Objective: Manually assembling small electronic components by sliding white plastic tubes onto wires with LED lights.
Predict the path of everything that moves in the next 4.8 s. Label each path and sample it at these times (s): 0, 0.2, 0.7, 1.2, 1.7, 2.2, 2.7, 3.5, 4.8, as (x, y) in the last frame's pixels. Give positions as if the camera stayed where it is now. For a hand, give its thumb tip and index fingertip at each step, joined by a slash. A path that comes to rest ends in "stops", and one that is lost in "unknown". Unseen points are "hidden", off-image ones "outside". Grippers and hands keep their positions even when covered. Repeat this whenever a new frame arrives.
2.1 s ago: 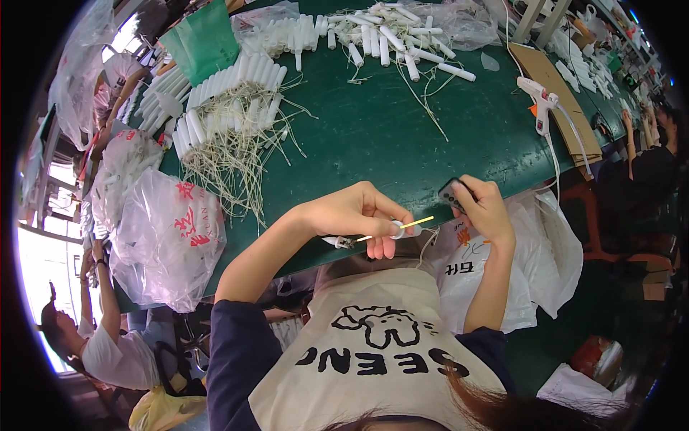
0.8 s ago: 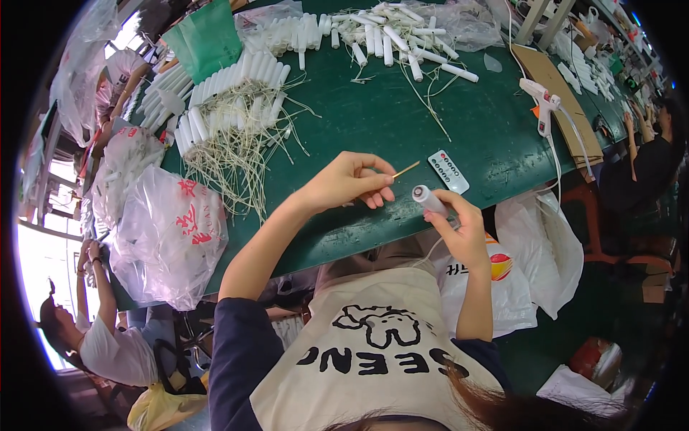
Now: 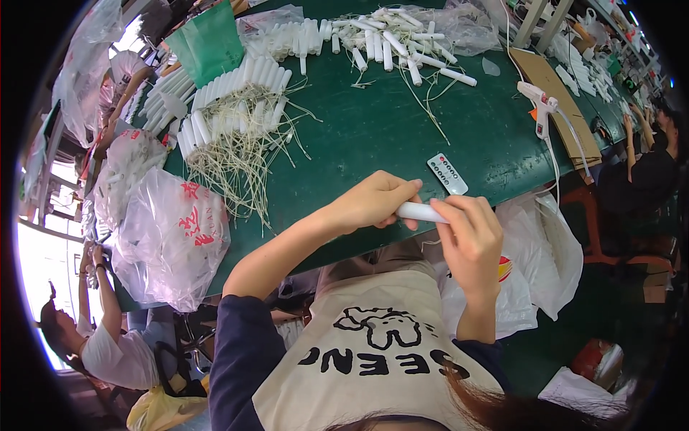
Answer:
white candle tube with wire: (423, 212) (423, 213) (402, 212) hidden hidden hidden hidden hidden hidden
white candle tube with wire: (360, 60) (360, 60) (360, 60) (360, 60) (360, 60) (360, 60) (360, 60) (360, 60) (376, 62)
yellow batteries: hidden (397, 205) (367, 203) hidden hidden hidden hidden hidden hidden
left hand: (420, 180)/(420, 212) (412, 178)/(409, 210) (397, 215)/(403, 197) (217, 101)/(199, 123) (217, 113)/(194, 121) (218, 119)/(199, 120) (312, 71)/(295, 71) (358, 111)/(357, 109) (391, 214)/(400, 206)
right hand: (445, 217)/(440, 202) (443, 218)/(440, 201) (397, 228)/(418, 203) (407, 214)/(410, 200) (412, 218)/(414, 210) (418, 224)/(421, 214) (421, 224)/(425, 216) (431, 223)/(433, 217) (394, 167)/(383, 158)

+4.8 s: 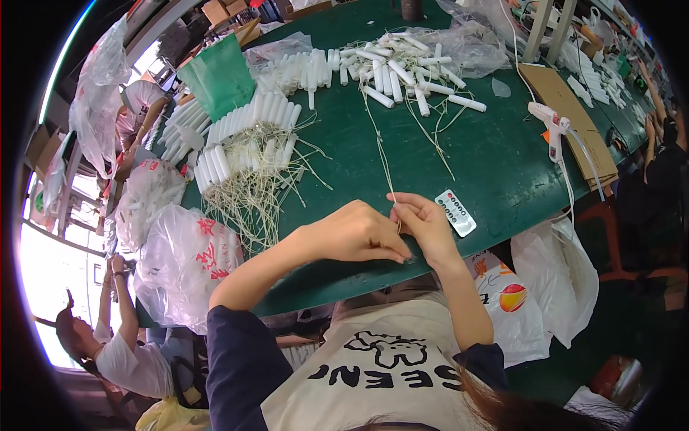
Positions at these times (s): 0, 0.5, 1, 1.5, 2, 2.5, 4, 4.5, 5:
clear plastic strip: (396, 210) (406, 169) (400, 170) (414, 150) (493, 126) (527, 141) (413, 178) hidden hidden
left hand: (395, 256)/(403, 248) (382, 133)/(386, 125) (389, 145)/(390, 140) (383, 143)/(385, 138) (361, 152)/(364, 146) (364, 157)/(365, 152) (394, 182)/(386, 177) (322, 84)/(322, 93) (345, 90)/(333, 89)
right hand: (399, 207)/(389, 197) (419, 200)/(408, 193) (406, 206)/(401, 200) (429, 177)/(428, 168) (502, 171)/(500, 163) (527, 181)/(533, 173) (439, 193)/(439, 184) (483, 202)/(486, 190) (484, 208)/(487, 202)

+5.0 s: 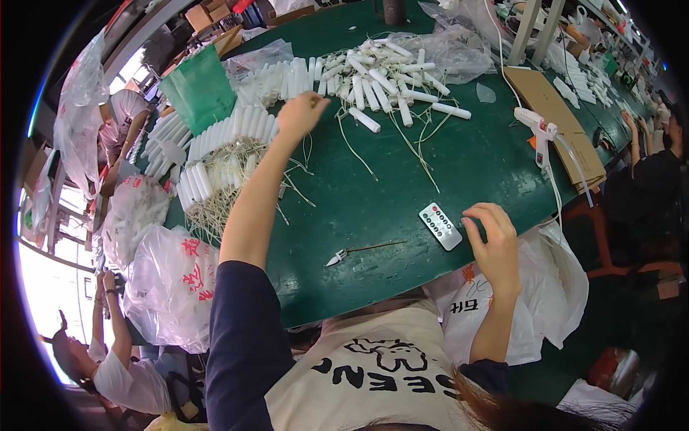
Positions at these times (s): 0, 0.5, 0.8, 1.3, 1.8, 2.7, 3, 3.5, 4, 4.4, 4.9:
white candle tube with wire: hidden hidden hidden hidden hidden (361, 111) (362, 116) (333, 12) (418, 312) (421, 285) (410, 299)
white candle tube with wire: (365, 120) (361, 118) (358, 123) (386, 133) stops
left hand: (323, 101)/(312, 99) (332, 124)/(330, 125) (328, 139)/(322, 138) (334, 115)/(328, 114) (343, 117)/(329, 124) (353, 101)/(354, 97) (353, 111)/(349, 106) (347, 30)/(340, 28) (387, 311)/(416, 300) (377, 282)/(406, 213) (377, 273)/(424, 237)
right hand: (469, 221)/(471, 214) (462, 229)/(465, 224) (462, 229)/(464, 226) (461, 228)/(464, 226) (465, 230)/(468, 228) (473, 232)/(475, 229) (475, 233)/(477, 231) (468, 234)/(469, 231) (440, 328)/(426, 293) (423, 316)/(414, 303) (412, 321)/(407, 304)

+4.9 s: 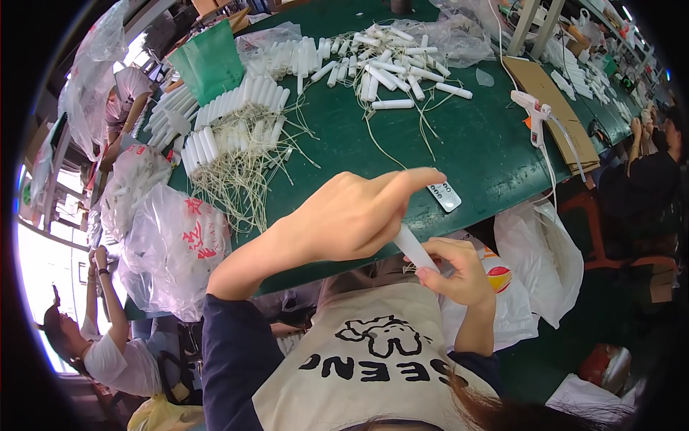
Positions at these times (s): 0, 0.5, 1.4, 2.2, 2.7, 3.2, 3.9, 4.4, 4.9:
small remote control: (444, 194) (444, 194) (444, 194) (444, 194) (444, 194) (439, 187) (448, 235) (448, 213) (445, 170)
thin brass rod with flame-shaped LED tip: hidden hidden (389, 204) (404, 241) (385, 260) (368, 298) (359, 302) (359, 301) (356, 292)
white candle tube with wire: (415, 250) (415, 236) (479, 278) (429, 253) (414, 256) (380, 296) (375, 301) (374, 300) (372, 291)
left hand: (387, 212)/(432, 174) (389, 180)/(418, 134) (381, 208)/(378, 197) (412, 236)/(414, 227) (400, 252)/(413, 261) (376, 298)/(392, 306) (364, 301)/(385, 310) (363, 301)/(384, 310) (367, 294)/(382, 299)
right hand: (417, 273)/(411, 255) (415, 257)/(413, 237) (462, 290)/(448, 276) (428, 274)/(420, 256) (425, 250)/(420, 235) (435, 190)/(450, 178) (448, 220)/(442, 230) (446, 195)/(446, 214) (445, 163)/(453, 160)

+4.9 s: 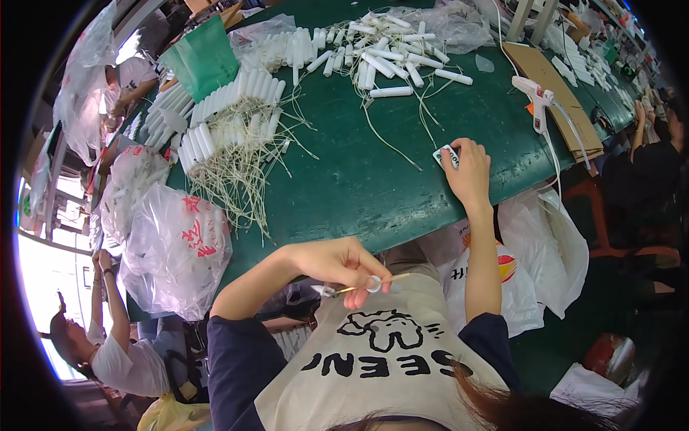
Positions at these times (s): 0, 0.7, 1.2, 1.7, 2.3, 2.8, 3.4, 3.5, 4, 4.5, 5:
thin brass rod with flame-shaped LED tip: (358, 286) (393, 196) (368, 197) stops
white candle tube with wire: (375, 283) (434, 228) (441, 219) (428, 236) (404, 210) (231, 131) hidden hidden hidden hidden hidden
white candle tube with wire: hidden hidden hidden hidden (355, 75) (355, 75) (355, 75) (355, 75) (363, 73) (363, 89) (335, 63)
white candle tube with wire: (391, 92) (391, 92) (391, 92) (391, 92) (391, 92) (391, 92) (391, 92) (391, 92) (391, 92) (401, 118) (360, 134)
yellow batteries: hidden hidden hidden (390, 226) (359, 208) hidden hidden hidden hidden hidden (317, 87)
left hand: (370, 287)/(386, 292) (391, 197)/(394, 197) (393, 177)/(388, 180) (407, 203)/(402, 235) (378, 207)/(388, 202) (234, 109)/(217, 127) (220, 113)/(198, 121) (229, 98)/(209, 105) (383, 99)/(377, 94) (386, 122)/(377, 117) (339, 74)/(335, 70)
right hand: (447, 151)/(455, 148) (435, 241)/(427, 227) (441, 232)/(443, 211) (428, 247)/(429, 224) (410, 226)/(413, 201) (419, 214)/(425, 193) (419, 225)/(417, 210) (420, 225)/(418, 211) (428, 234)/(428, 225) (423, 233)/(424, 225) (423, 222)/(421, 218)

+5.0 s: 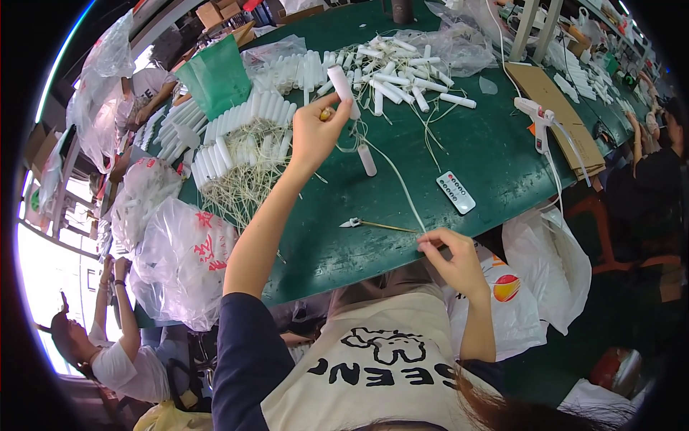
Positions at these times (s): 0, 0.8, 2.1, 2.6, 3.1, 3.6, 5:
white candle tube with wire: (343, 92) (388, 136) (399, 126) (397, 130) (360, 75) (440, 267) (411, 254)
white candle tube with wire: (367, 159) (384, 171) (377, 172) (365, 174) (359, 169) stops
yellow batteries: (326, 113) (368, 148) (380, 139) (377, 138) (342, 99) (385, 284) (383, 209)
left hand: (347, 101)/(343, 97) (390, 142)/(389, 147) (398, 139)/(390, 140) (393, 138)/(387, 141) (361, 90)/(360, 93) (416, 286)/(424, 251) (402, 221)/(401, 176)
right hand: (426, 244)/(424, 240) (402, 183)/(400, 161) (394, 182)/(395, 176) (387, 194)/(381, 188) (395, 196)/(392, 191) (428, 294)/(435, 226) (400, 267)/(405, 248)

